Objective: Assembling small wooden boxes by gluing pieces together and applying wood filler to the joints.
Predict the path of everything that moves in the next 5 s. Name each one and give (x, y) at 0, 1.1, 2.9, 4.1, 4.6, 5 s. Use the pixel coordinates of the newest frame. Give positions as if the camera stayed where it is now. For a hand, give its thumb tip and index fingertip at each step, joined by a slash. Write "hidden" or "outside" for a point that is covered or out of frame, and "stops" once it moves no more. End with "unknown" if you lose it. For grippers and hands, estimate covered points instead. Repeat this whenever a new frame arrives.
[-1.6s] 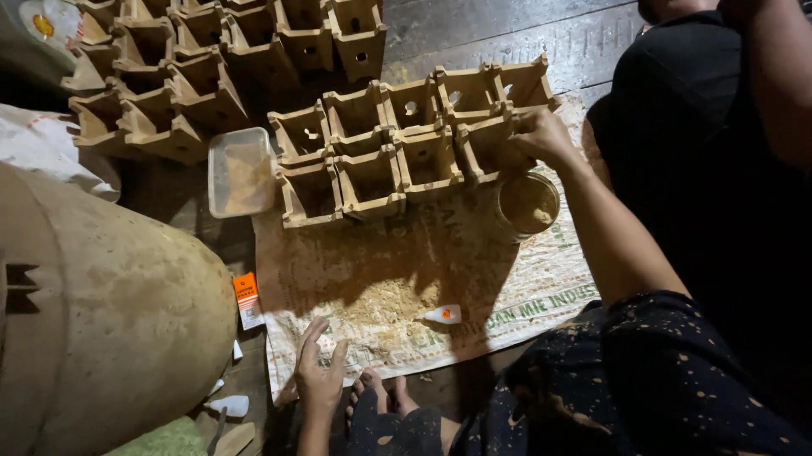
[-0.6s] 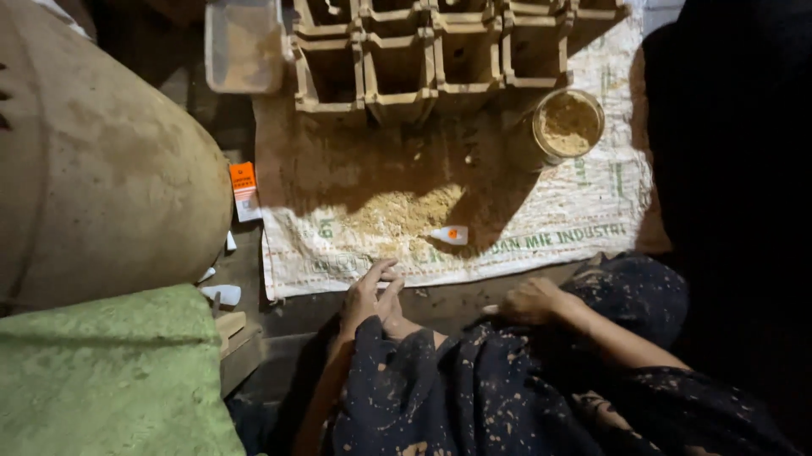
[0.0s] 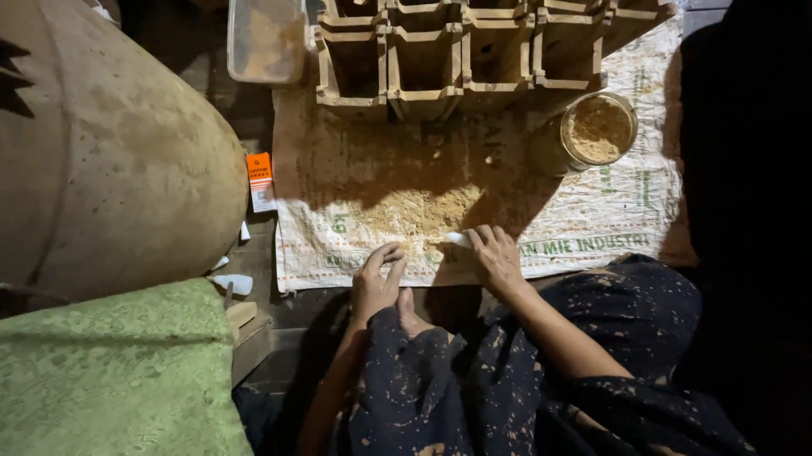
small white glue bottle: (461, 238) (531, 195) hidden (546, 228) (528, 199) (528, 199)
small wooden box: outside outside outside (342, 187) (316, 227) (322, 222)
small wooden box: outside outside outside (295, 117) (291, 157) (284, 158)
left hand: (405, 262)/(400, 246) (381, 247)/(375, 232) outside (307, 167)/(313, 140) (294, 206)/(298, 182) (302, 206)/(301, 172)
right hand: (476, 257)/(466, 233) (526, 214)/(543, 189) unknown

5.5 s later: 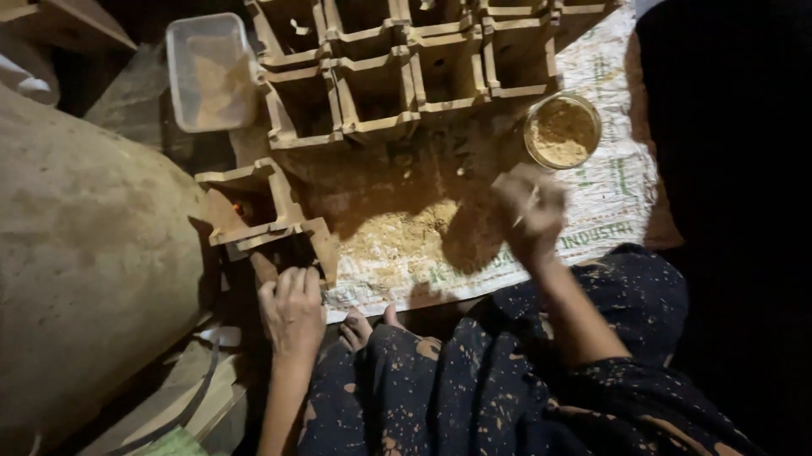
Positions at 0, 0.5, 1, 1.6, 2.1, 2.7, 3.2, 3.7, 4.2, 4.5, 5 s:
small wooden box: (287, 253) (365, 268) (395, 258) stops
left hand: (317, 295)/(315, 272) (352, 287)/(342, 282) (371, 274)/(364, 270) (377, 274)/(363, 267) (394, 281)/(371, 281) (389, 280)/(369, 279) (391, 276)/(372, 272) (393, 275)/(369, 274) (394, 276)/(373, 276) (392, 275)/(372, 274) (387, 277)/(370, 272)
right hand: (501, 187)/(506, 181) (572, 138)/(576, 140) (498, 203)/(487, 201) (426, 232)/(428, 215) (433, 235)/(432, 218) (435, 233)/(429, 209) (423, 236)/(422, 209) (565, 140)/(568, 146) (524, 166)/(524, 168) (437, 239)/(435, 230) (421, 238)/(424, 221)

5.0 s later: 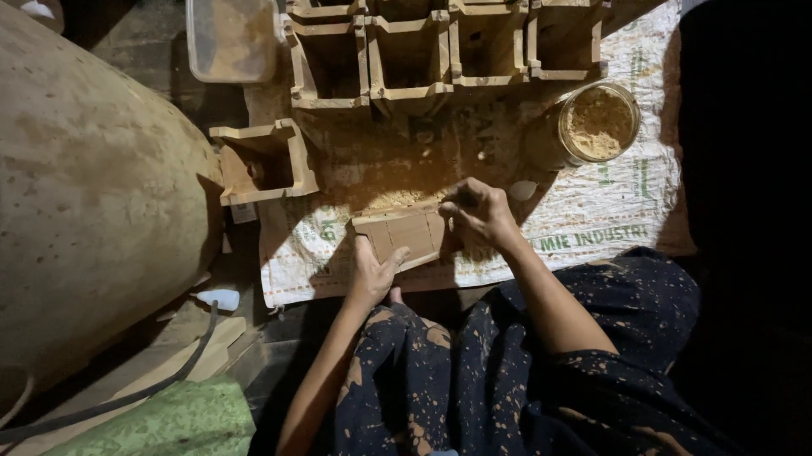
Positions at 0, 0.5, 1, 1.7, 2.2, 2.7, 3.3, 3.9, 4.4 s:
left hand: (397, 254)/(379, 247) (401, 256)/(381, 249) (408, 247)/(384, 243) (414, 252)/(386, 250) (400, 253)/(381, 250) (400, 254)/(379, 251) (402, 253)/(380, 251) (401, 253)/(381, 251) (409, 254)/(383, 251)
right hand: (440, 216)/(445, 199) (437, 209)/(441, 180) (596, 124)/(596, 121) (565, 135)/(564, 137) (445, 218)/(444, 194) (433, 218)/(435, 199) (440, 213)/(436, 189) (429, 208)/(425, 188) (418, 211)/(425, 188)

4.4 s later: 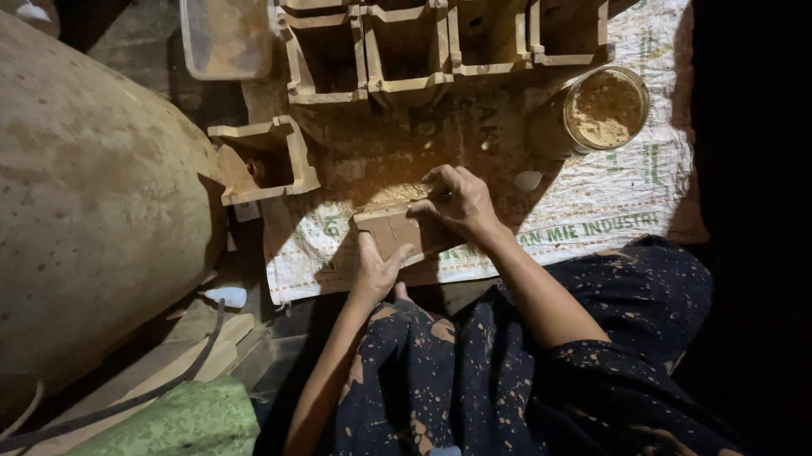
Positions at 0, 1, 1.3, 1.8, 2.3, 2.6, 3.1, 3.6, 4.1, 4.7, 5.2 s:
left hand: (413, 250)/(387, 247) (406, 249)/(385, 244) (406, 248)/(385, 242) (410, 244)/(391, 241) (421, 253)/(392, 239) (409, 252)/(388, 244) (405, 255)/(388, 237) (397, 265)/(386, 240) (397, 260)/(385, 243) (401, 269)/(390, 234) (413, 252)/(391, 245)
right hand: (421, 206)/(428, 182) (430, 217)/(433, 187) (417, 201)/(418, 179) (612, 103)/(612, 118) (579, 113)/(600, 126) (484, 198)/(485, 207) (415, 234)/(419, 207) (400, 243)/(406, 212) (400, 247)/(400, 222) (387, 249)/(389, 216) (472, 183)/(482, 165)

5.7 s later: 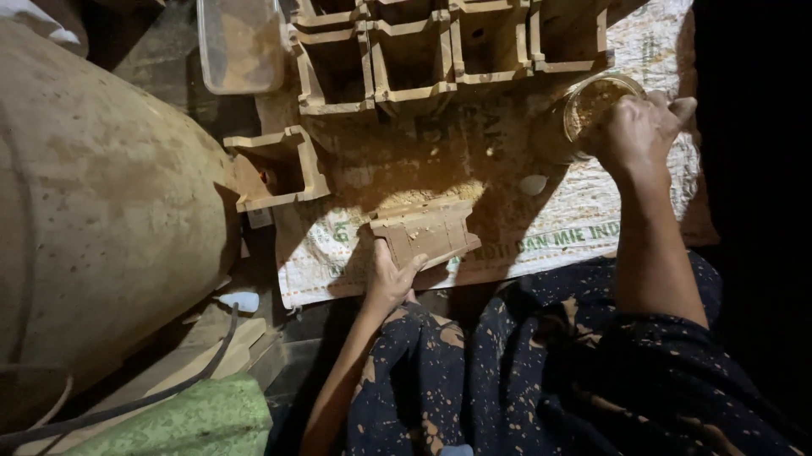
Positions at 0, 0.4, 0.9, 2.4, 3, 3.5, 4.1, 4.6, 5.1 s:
left hand: (424, 256)/(396, 256) (422, 260)/(399, 249) (408, 263)/(388, 226) (401, 270)/(399, 241) (404, 268)/(396, 247) (404, 275)/(391, 260) (409, 262)/(392, 255) (401, 267)/(389, 250) (409, 269)/(391, 246)
right hand: (582, 126)/(607, 144) (515, 166)/(512, 179) (391, 239)/(388, 226) (389, 258)/(381, 225) (405, 258)/(398, 228) (388, 260)/(385, 231) (408, 257)/(402, 226) (409, 257)/(403, 231) (388, 259)/(380, 228)

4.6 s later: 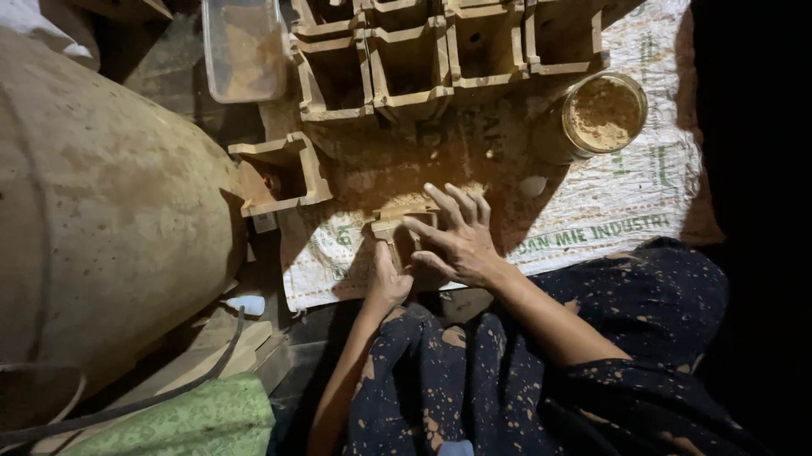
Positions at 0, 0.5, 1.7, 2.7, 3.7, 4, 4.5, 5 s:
left hand: (407, 267)/(395, 250) (414, 269)/(396, 245) (422, 259)/(398, 251) stops
right hand: (413, 256)/(407, 230) (393, 258)/(384, 227) (515, 199)/(510, 196) (467, 204)/(467, 190) (581, 122)/(580, 130) (471, 208)/(471, 212) (455, 211)/(462, 198) (461, 202)/(459, 194)

